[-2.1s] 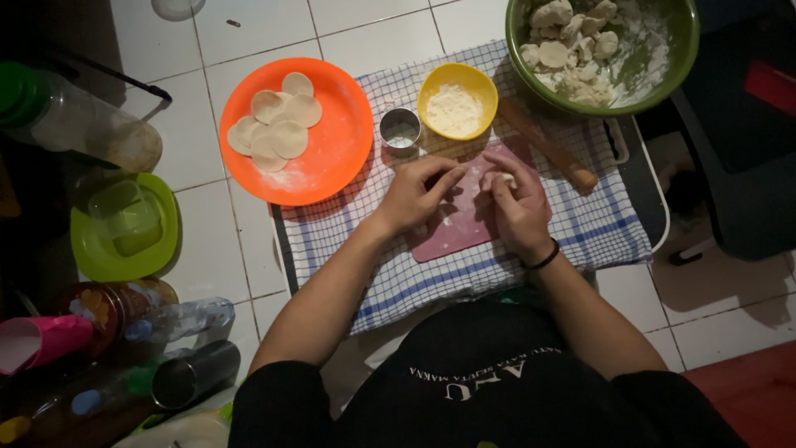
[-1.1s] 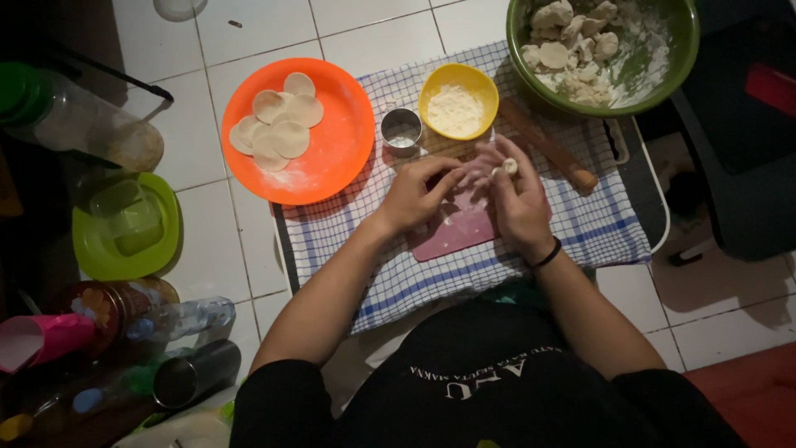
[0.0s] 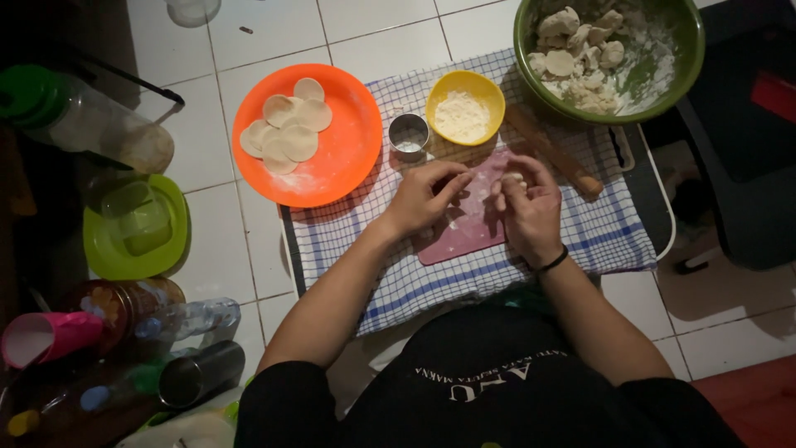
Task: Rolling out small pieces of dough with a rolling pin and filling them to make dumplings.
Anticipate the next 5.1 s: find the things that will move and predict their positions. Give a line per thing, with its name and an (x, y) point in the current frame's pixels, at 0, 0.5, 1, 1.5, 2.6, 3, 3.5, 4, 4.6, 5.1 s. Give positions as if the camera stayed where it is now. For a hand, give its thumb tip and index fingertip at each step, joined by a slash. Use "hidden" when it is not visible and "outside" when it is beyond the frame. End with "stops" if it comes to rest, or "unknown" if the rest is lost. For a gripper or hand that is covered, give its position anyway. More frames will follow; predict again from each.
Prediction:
small piece of white dough: (517, 180) (514, 180) (511, 180) (507, 180) hidden hidden (487, 178) (503, 183) (507, 178) (511, 173)
right hand: (507, 177)/(516, 157) (509, 174)/(492, 170) (496, 196)/(486, 194) (485, 183)/(507, 150) (522, 173)/(508, 153) (516, 184)/(507, 215) (488, 183)/(488, 160) (494, 181)/(492, 155) (518, 184)/(507, 228) (517, 175)/(506, 207)

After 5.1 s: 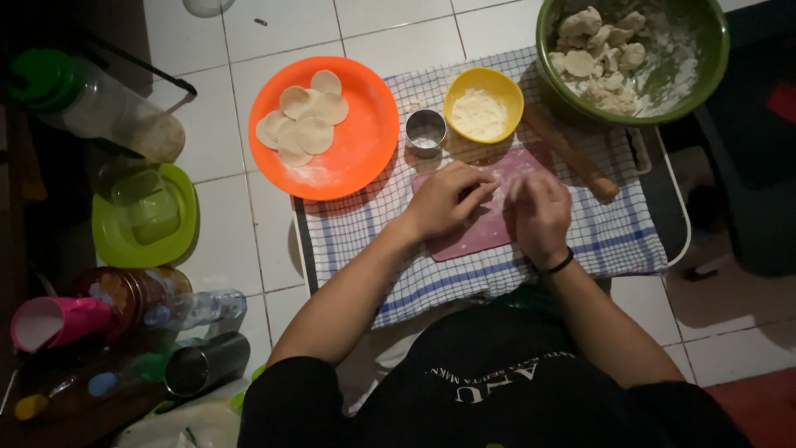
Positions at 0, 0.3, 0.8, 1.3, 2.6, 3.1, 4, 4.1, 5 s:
right hand: (534, 175)/(522, 206) (518, 176)/(541, 139) (522, 173)/(528, 147) (520, 175)/(520, 152) (511, 181)/(523, 152) (520, 175)/(529, 143) (557, 166)/(544, 209) (527, 175)/(515, 190) (517, 181)/(511, 166)

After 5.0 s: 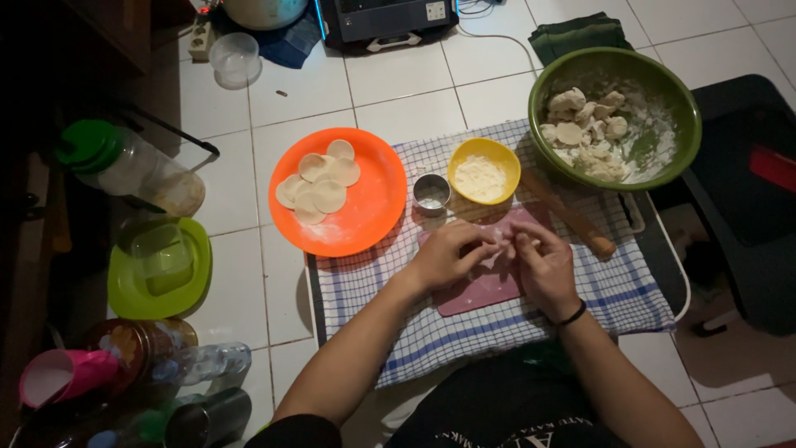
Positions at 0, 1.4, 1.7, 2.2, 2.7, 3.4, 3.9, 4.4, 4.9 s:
small piece of white dough: hidden (536, 236) (522, 237) hidden hidden (518, 235) (516, 243) (526, 245) (519, 240)
right hand: (518, 236)/(512, 223) (524, 232)/(516, 225) (513, 233)/(512, 206) (540, 226)/(522, 222) (530, 234)/(530, 254) (500, 239)/(511, 210) (509, 240)/(498, 251) (504, 239)/(513, 242) (514, 237)/(510, 212)

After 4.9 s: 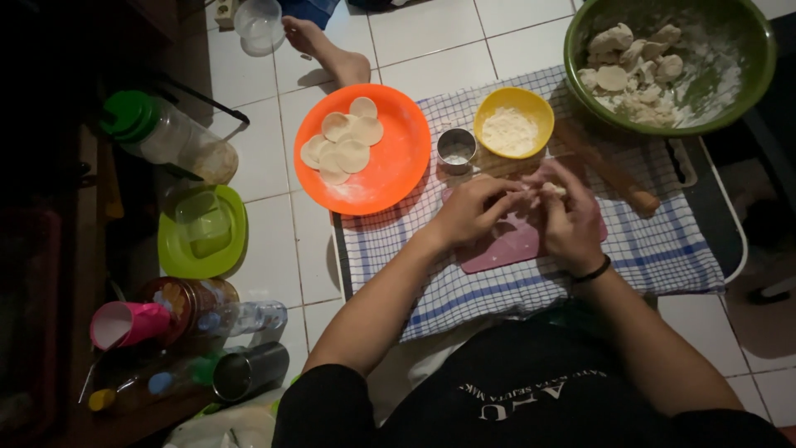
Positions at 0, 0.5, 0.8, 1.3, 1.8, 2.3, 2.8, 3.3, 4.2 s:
left hand: (515, 197)/(520, 188) (516, 199)/(521, 190) (518, 200)/(521, 190) (519, 202)/(520, 194) (518, 202)/(519, 195) (518, 203)/(514, 203) (519, 203)/(518, 203) (517, 202)/(518, 199) (520, 197)/(522, 197)
right hand: (547, 187)/(543, 159) (533, 194)/(533, 213) (546, 196)/(556, 242) (571, 177)/(549, 178) (538, 186)/(557, 153) (543, 204)/(520, 192) (533, 190)/(532, 184) (531, 191)/(534, 170) (536, 185)/(532, 154)

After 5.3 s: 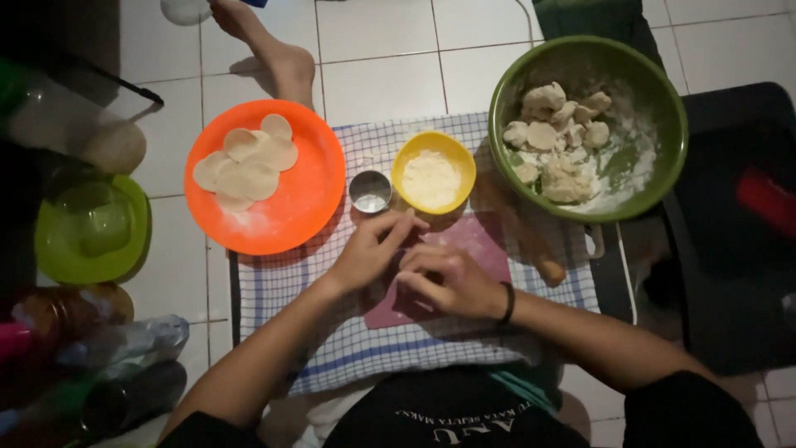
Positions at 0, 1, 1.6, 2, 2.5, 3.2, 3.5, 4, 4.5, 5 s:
left hand: (410, 218)/(429, 230) (430, 265)/(433, 224) (429, 269)/(431, 237) (432, 262)/(430, 240) (429, 258)/(429, 258) (423, 260)/(426, 259) (422, 254)/(423, 252) (426, 250)/(428, 241) (428, 259)/(426, 244) (418, 245)/(419, 258)
right hand: (403, 277)/(403, 282) (418, 227)/(410, 253) (429, 230)/(409, 193) (423, 225)/(410, 191) (419, 230)/(403, 199) (428, 221)/(404, 212) (449, 222)/(422, 223) (424, 242)/(418, 210) (429, 246)/(413, 218) (418, 264)/(415, 231)

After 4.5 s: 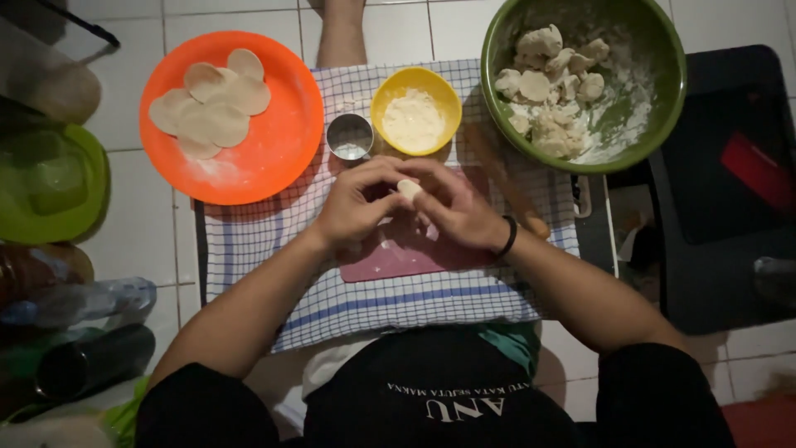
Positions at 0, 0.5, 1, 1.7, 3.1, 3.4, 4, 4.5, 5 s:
small piece of white dough: (409, 189) (412, 193) (422, 184) (419, 194) (422, 189) (418, 204) (411, 199) (415, 207) (422, 196)
left hand: (417, 207)/(416, 191) (407, 191)/(408, 206) (403, 175)/(409, 175) (395, 171)/(413, 179) (398, 167)/(417, 181) (405, 182)/(414, 178) outside (389, 227)/(412, 224) (416, 199)/(427, 172)
right hand: (418, 194)/(402, 163) (407, 212)/(404, 177) (412, 198)/(406, 178) (415, 197)/(398, 191) (417, 192)/(403, 193) (410, 211)/(400, 201) (406, 207)/(403, 195) (407, 214)/(400, 202) (411, 214)/(410, 196)

